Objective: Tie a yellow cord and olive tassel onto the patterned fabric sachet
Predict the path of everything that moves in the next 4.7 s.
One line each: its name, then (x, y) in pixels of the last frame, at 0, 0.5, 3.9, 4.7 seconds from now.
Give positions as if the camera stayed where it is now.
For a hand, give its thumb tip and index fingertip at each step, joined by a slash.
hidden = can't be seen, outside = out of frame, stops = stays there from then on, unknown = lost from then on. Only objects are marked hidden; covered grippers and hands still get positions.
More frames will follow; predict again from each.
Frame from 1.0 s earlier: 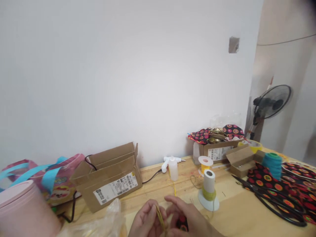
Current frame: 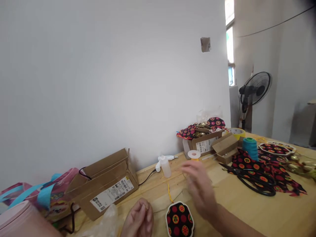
thin olive cord: (165, 207) (151, 195) hidden (156, 201)
left hand: (146, 205)/(147, 212) (127, 201)/(127, 197) unknown
right hand: (191, 179)/(184, 168) (171, 189)/(168, 197) (162, 213)/(162, 218) (166, 194)/(169, 205)

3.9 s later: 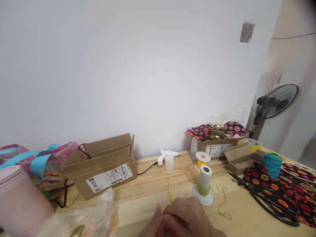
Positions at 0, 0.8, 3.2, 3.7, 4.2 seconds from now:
right hand: (166, 217)/(162, 220) (171, 194)/(171, 207) outside outside (86, 211)/(87, 223)

